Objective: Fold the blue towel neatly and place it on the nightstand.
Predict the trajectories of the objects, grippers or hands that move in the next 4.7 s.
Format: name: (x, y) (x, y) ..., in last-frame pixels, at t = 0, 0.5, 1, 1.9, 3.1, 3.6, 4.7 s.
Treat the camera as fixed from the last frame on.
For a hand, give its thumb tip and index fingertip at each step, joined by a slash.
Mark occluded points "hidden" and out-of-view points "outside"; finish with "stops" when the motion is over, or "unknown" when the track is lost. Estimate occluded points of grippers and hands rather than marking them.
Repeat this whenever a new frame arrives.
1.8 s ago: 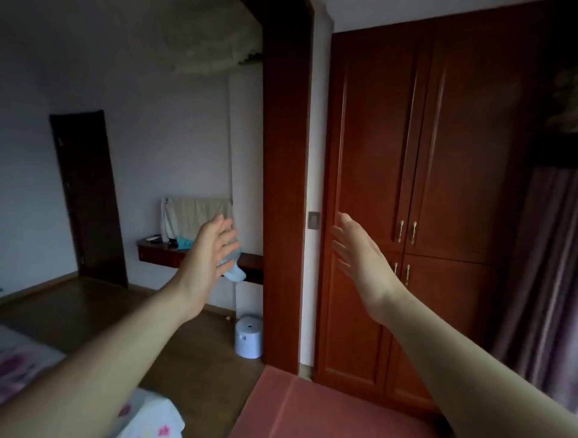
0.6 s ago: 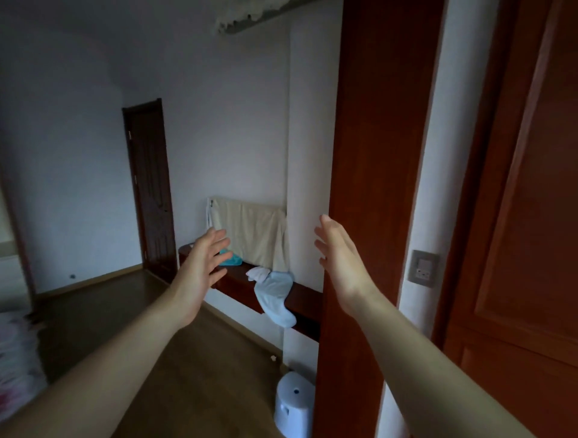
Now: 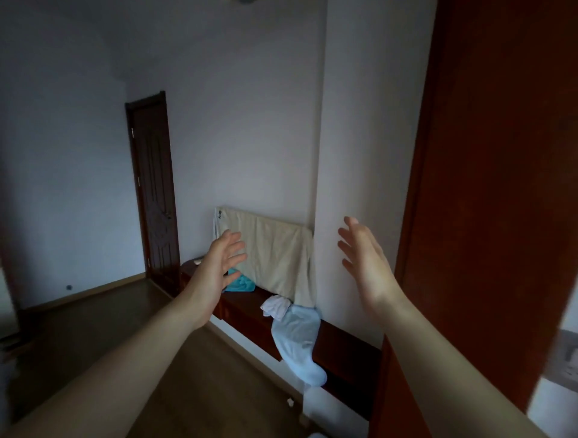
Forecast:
light blue cartoon-print towel: (297, 341) (297, 341) (297, 341) (297, 341) (300, 350) (302, 355) (310, 317)
left hand: (228, 228)/(242, 231) (242, 190)/(248, 194) (247, 195)/(253, 198) (281, 208)/(293, 213) (290, 304)/(295, 303) (285, 308)/(288, 306) (294, 270)/(293, 271)
right hand: (351, 219)/(344, 213) (315, 189)/(312, 187) (297, 192)/(298, 191) (310, 208)/(323, 211) (310, 310)/(314, 307) (317, 315)/(317, 318) (331, 288)/(333, 288)

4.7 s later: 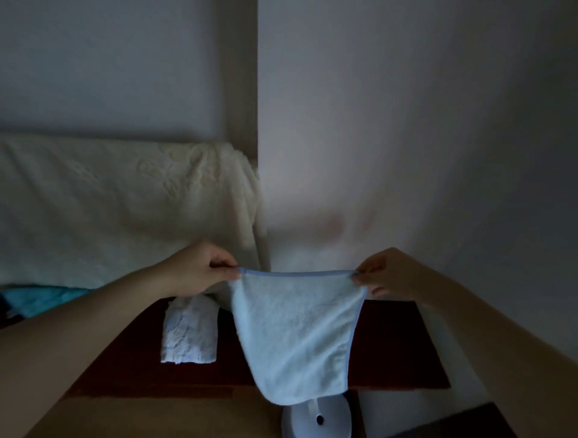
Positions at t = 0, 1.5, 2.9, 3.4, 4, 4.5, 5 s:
light blue cartoon-print towel: (296, 332) (407, 263) (332, 319) (337, 311) (323, 332) stops
left hand: (240, 273)/(239, 276) (306, 168)/(300, 170) (282, 271)/(281, 277) (290, 255)/(289, 267) (283, 351)/(280, 351) (285, 363)/(283, 368) (275, 307)/(274, 319)
right hand: (352, 283)/(355, 281) (491, 196)/(492, 196) (381, 287)/(378, 290) (386, 269)/(385, 275) (369, 357)/(378, 346) (370, 372)/(379, 361) (349, 301)/(352, 310)

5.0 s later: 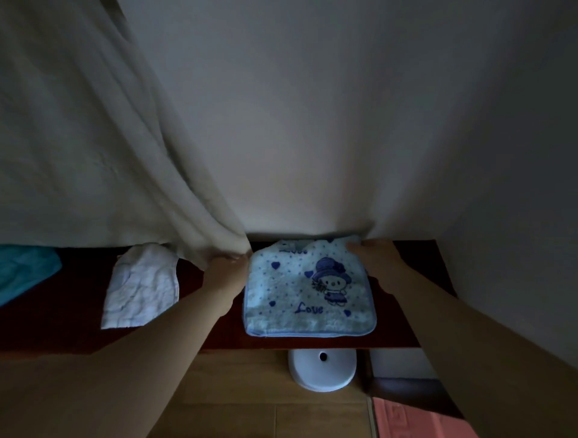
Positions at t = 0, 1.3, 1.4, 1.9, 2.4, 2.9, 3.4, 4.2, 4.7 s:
light blue cartoon-print towel: (309, 289) (331, 304) (329, 300) (329, 300) (331, 300) (328, 297) stops
left hand: (246, 256)/(247, 271) (272, 256)/(274, 251) (270, 256)/(270, 251) (284, 242)/(287, 249) (279, 258)/(293, 239) (270, 240)/(273, 234) (267, 242)/(265, 240) (309, 275)/(294, 242) (321, 318)/(315, 279)
right hand: (346, 245)/(350, 255) (390, 252)/(386, 252) (386, 251)/(382, 251) (383, 250)/(384, 249) (385, 255)/(383, 250) (385, 251)/(384, 248) (392, 249)/(392, 244) (344, 276)/(361, 246) (338, 310)/(349, 276)

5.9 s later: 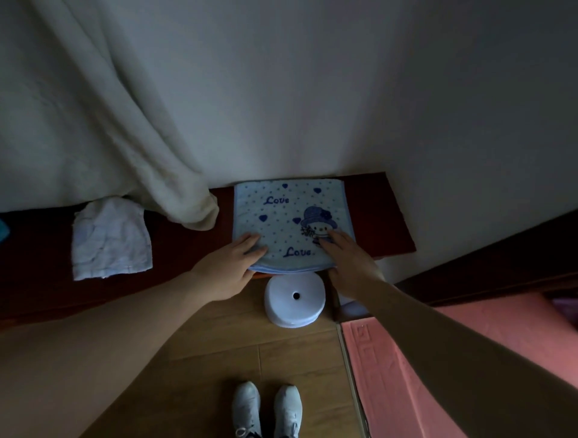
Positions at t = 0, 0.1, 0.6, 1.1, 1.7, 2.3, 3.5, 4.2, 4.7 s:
light blue cartoon-print towel: (292, 225) (291, 225) (290, 221) (292, 233) (289, 212) stops
left hand: (257, 265)/(266, 241) (256, 263)/(265, 240) (244, 267)/(254, 254) (234, 279)/(236, 269) (228, 203)/(223, 205) (237, 191)/(232, 195) (291, 220)/(281, 199) (265, 215)/(253, 195) (223, 208)/(229, 208)
right hand: (333, 266)/(322, 238) (336, 265)/(323, 237) (351, 268)/(346, 259) (359, 271)/(359, 263) (346, 200)/(349, 198) (334, 199)/(338, 198) (302, 219)/(302, 204) (314, 215)/(328, 192) (285, 223)/(294, 201)

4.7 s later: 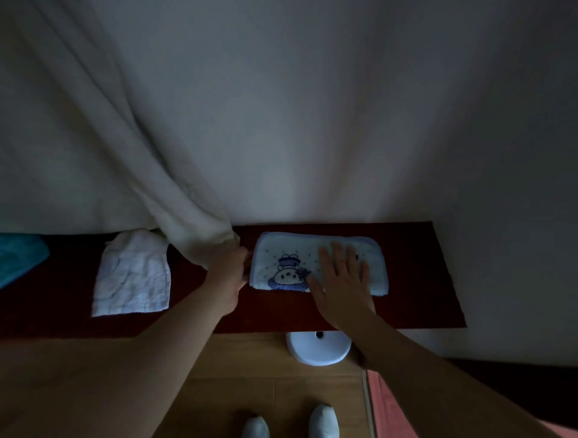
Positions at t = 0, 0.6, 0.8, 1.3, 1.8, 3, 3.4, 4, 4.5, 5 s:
light blue cartoon-print towel: (317, 263) (319, 263) (318, 262) (302, 263) (300, 261) (324, 265) (331, 263) (331, 259) (329, 264) (333, 270)
left hand: (246, 252)/(254, 250) (272, 254)/(270, 259) (265, 257)/(263, 256) (248, 262)/(251, 256) (245, 257)/(252, 252) (373, 278)/(375, 257) (305, 296)/(306, 250) (307, 289)/(312, 253) (300, 298)/(313, 260) (304, 304)/(319, 267)
right hand: (311, 277)/(323, 250) (308, 277)/(323, 250) (319, 269)/(329, 249) (310, 254)/(327, 231) (307, 256)/(325, 233) unknown

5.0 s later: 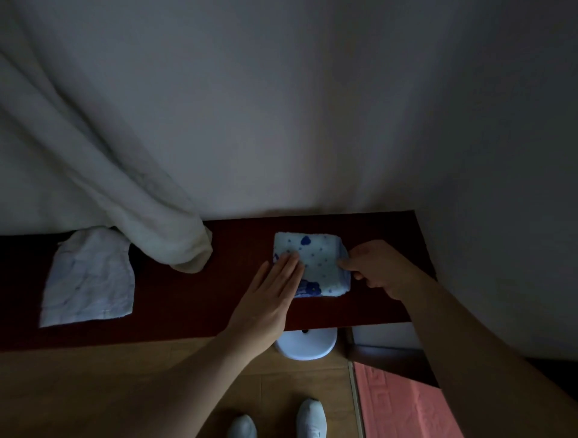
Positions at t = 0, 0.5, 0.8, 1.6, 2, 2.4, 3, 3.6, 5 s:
light blue cartoon-print towel: (312, 265) (301, 257) (306, 264) (309, 266) (311, 265) (310, 266) (309, 266) (301, 269) (181, 44)
left hand: (282, 302)/(297, 262) (283, 306)/(298, 264) (286, 299)/(301, 263) (305, 266)/(300, 232) (308, 266)/(301, 236) (291, 247)/(276, 224) (282, 261)/(280, 262) (279, 279)/(281, 263) outside
right hand: (338, 261)/(343, 264) (302, 254)/(303, 229) (313, 265)/(319, 239) (313, 263)/(318, 232) (317, 266)/(325, 236) (332, 255)/(351, 228) (331, 266)/(333, 265) (321, 266)/(321, 254) outside

